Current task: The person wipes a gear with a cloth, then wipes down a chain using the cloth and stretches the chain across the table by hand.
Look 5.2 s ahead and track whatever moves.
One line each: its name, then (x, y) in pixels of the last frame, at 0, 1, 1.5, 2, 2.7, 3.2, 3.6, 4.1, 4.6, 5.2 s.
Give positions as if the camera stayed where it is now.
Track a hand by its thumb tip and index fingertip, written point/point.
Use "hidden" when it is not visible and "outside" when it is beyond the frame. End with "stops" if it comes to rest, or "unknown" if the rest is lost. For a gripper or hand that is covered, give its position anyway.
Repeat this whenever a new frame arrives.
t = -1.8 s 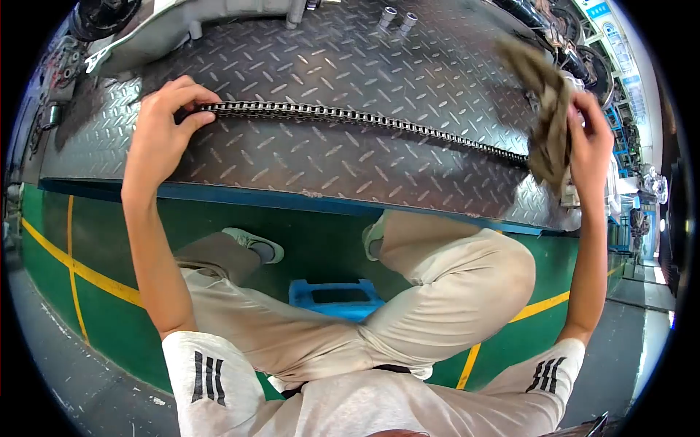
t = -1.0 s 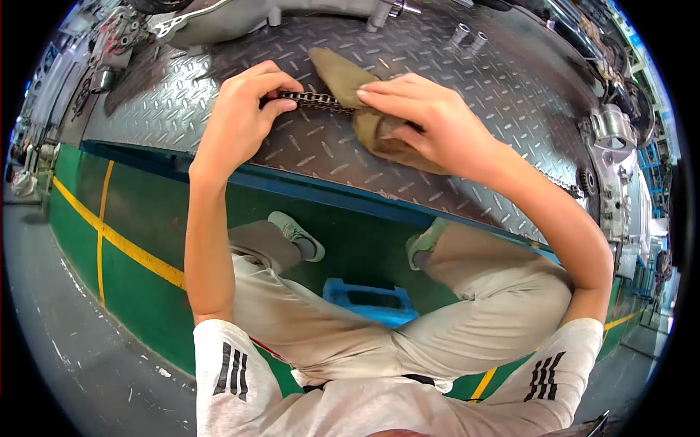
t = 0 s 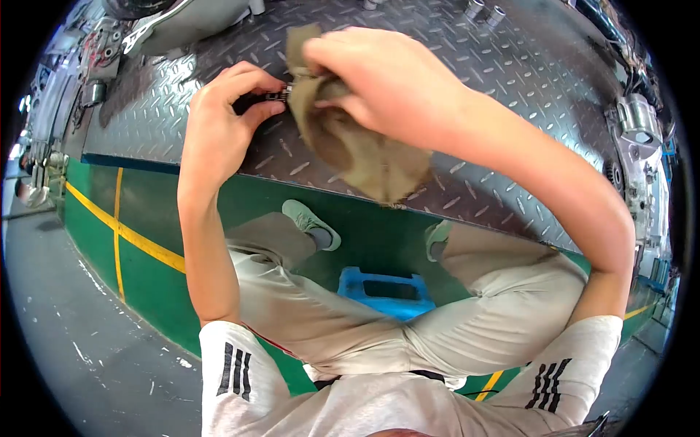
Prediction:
metal roller chain: (279, 96) (456, 125) (401, 114) (473, 132) (482, 126) (459, 113) (464, 114) (488, 120) (483, 118) (510, 131)
olive-brown cloth: (355, 137) (649, 158) (472, 161) (614, 210) (627, 197) (637, 151) (647, 219) (652, 253) stops
left hand: (276, 107)/(277, 88) (276, 108)/(277, 88) (276, 108)/(278, 90) (271, 119)/(281, 92) (293, 53)/(293, 50) (298, 45)/(285, 39) (297, 52)/(273, 66) (316, 42)/(292, 48) (309, 17)/(297, 15) outside
right hand: (328, 98)/(328, 70) (617, 97)/(616, 67) (470, 143)/(456, 121) (609, 206)/(606, 182) (615, 163)/(608, 139) (626, 134)/(630, 117) (636, 206)/(636, 171) (590, 140)/(597, 137) (585, 129)/(587, 127) (638, 107)/(639, 106)

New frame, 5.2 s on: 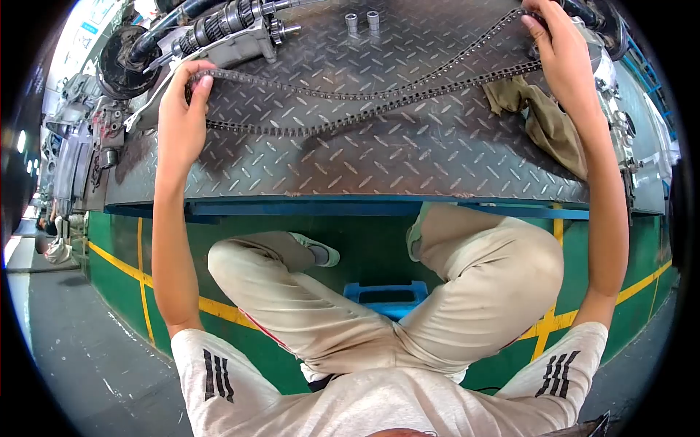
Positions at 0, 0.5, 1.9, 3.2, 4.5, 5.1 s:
metal roller chain: (366, 109) (346, 157) (296, 208) (345, 337) (326, 100) (317, 101)
left hand: (208, 81)/(213, 70) (129, 87)/(160, 119) (197, 235)/(188, 265) (279, 319)/(250, 316) (174, 126)/(179, 116) (178, 132)/(180, 123)
right hand: (535, 18)/(537, 16) (543, 20)/(544, 19) (515, 245)/(560, 210) (433, 164)/(496, 171) (505, 69)/(522, 74) (476, 104)/(480, 93)

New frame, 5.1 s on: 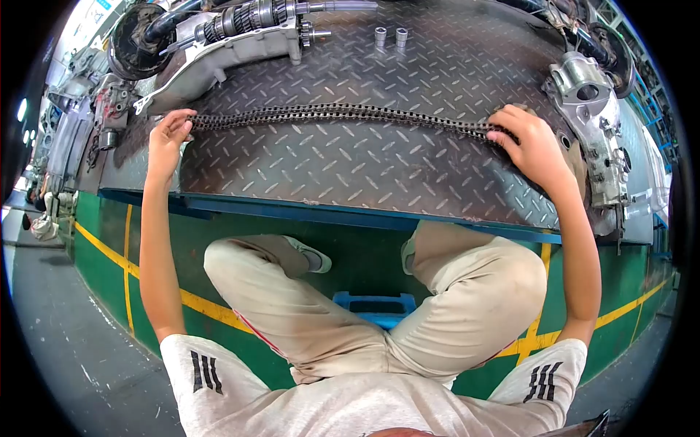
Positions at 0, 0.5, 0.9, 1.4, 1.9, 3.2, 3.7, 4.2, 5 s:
metal roller chain: (345, 111) (342, 136) (353, 137) (332, 132) hidden (266, 138) (318, 138) (324, 140) (342, 141)
olive-brown cloth: (569, 158) (569, 158) (523, 129) (312, 64) (156, 159) (388, 117) (502, 129) (514, 122) (537, 140)
left hand: (189, 122)/(193, 113) (182, 146)/(186, 137) (187, 154)/(192, 141) (192, 152)/(193, 140) (192, 156)/(192, 141) (190, 153)/(188, 144) (201, 154)/(198, 139) (203, 150)/(205, 140) (184, 157)/(192, 137)
right hand: (494, 135)/(498, 125) (501, 159)/(501, 143) (530, 141)/(534, 110) (344, 69)/(318, 29) (186, 154)/(176, 147) (379, 150)/(383, 133) (495, 171)/(499, 155) (509, 165)/(511, 147) (529, 176)/(533, 146)

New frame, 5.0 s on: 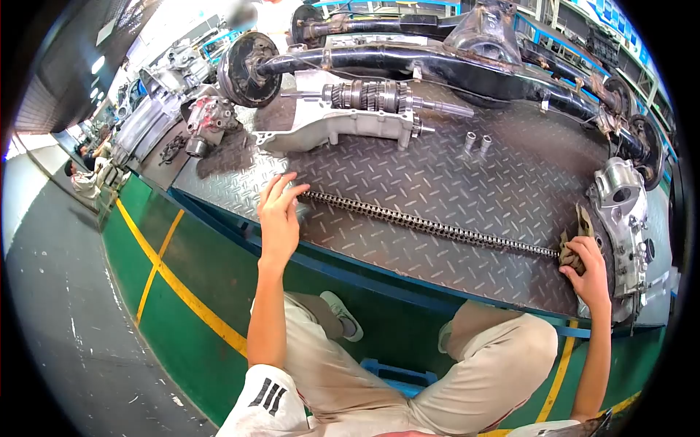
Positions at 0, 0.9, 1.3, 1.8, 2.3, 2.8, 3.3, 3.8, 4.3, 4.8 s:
metal roller chain: (432, 227) (441, 230) (456, 235) (527, 246) (468, 231) (474, 233) (485, 235) (537, 243) (541, 173) (546, 185)
olive-brown cloth: (575, 243) (588, 239) (590, 243) (601, 249) (605, 253) (619, 274) stops
left hand: (292, 200)/(305, 186) (313, 181)/(327, 176) (398, 175)/(415, 170) (535, 215)/(541, 213) (564, 237)/(569, 226) (551, 258)/(554, 240) (551, 258)/(554, 243) (561, 208)/(563, 189) (548, 78)/(536, 45) (577, 97)/(572, 65)
right hand: (566, 272)/(572, 248) (566, 263)/(572, 249) (564, 265)/(569, 252) (563, 265)/(568, 252) (562, 265)/(567, 248) (571, 271)/(577, 249) (567, 260)/(568, 251) (578, 208)/(578, 195) (587, 87)/(578, 57) (597, 80)/(589, 69)

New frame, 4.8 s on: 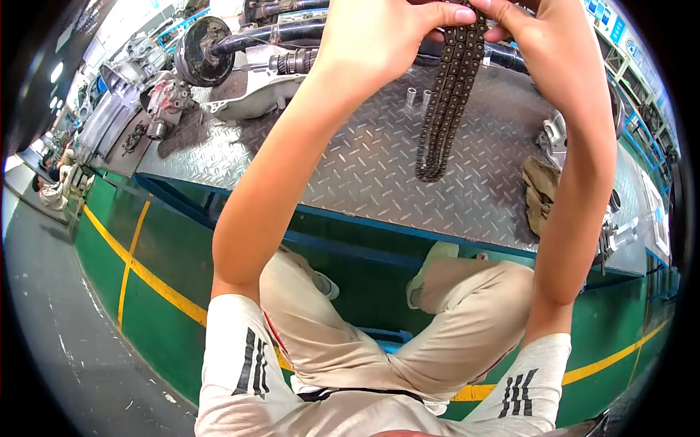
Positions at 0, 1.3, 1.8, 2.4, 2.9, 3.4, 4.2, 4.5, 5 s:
metal roller chain: (451, 93) (429, 132) (443, 132) (459, 145) (446, 136) (462, 146) (484, 137) (471, 128) (417, 147)
left hand: (466, 18)/outside (462, 60)/(468, 47) (467, 66)/(473, 49) (471, 77)/(482, 59) (479, 60)/(486, 47) (504, 45)/(512, 27) (461, 132)/(454, 89) (445, 192)/(449, 184) (362, 173)/(367, 176)
right hand: outside (436, 76)/(424, 84) (443, 76)/(431, 83) (443, 89)/(440, 100) (439, 108)/(425, 93) (455, 59)/(435, 83) (481, 22)/(514, 71) (517, 3)/(516, 48) (499, 74)/(475, 99)

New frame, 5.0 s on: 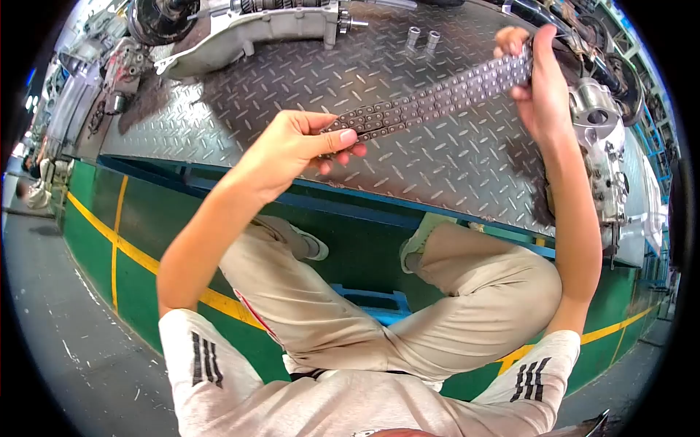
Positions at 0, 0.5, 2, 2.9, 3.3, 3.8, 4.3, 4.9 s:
metal roller chain: (432, 102) (400, 129) (394, 133) (368, 130) (392, 141) (410, 144) (393, 143) (393, 144)
left hand: (354, 134)/(360, 138) (340, 123)/(339, 130) (323, 123)/(328, 108) (317, 129)/(323, 112) (318, 139)/(329, 121) (320, 139)/(331, 122) (308, 133)/(323, 122) (316, 137)/(329, 121)
right hand: (547, 26)/(512, 49) (482, 130)/(492, 126) (469, 153)/(472, 139) (421, 135)/(428, 124) (471, 160)/(470, 146) (494, 169)/(494, 155) stops

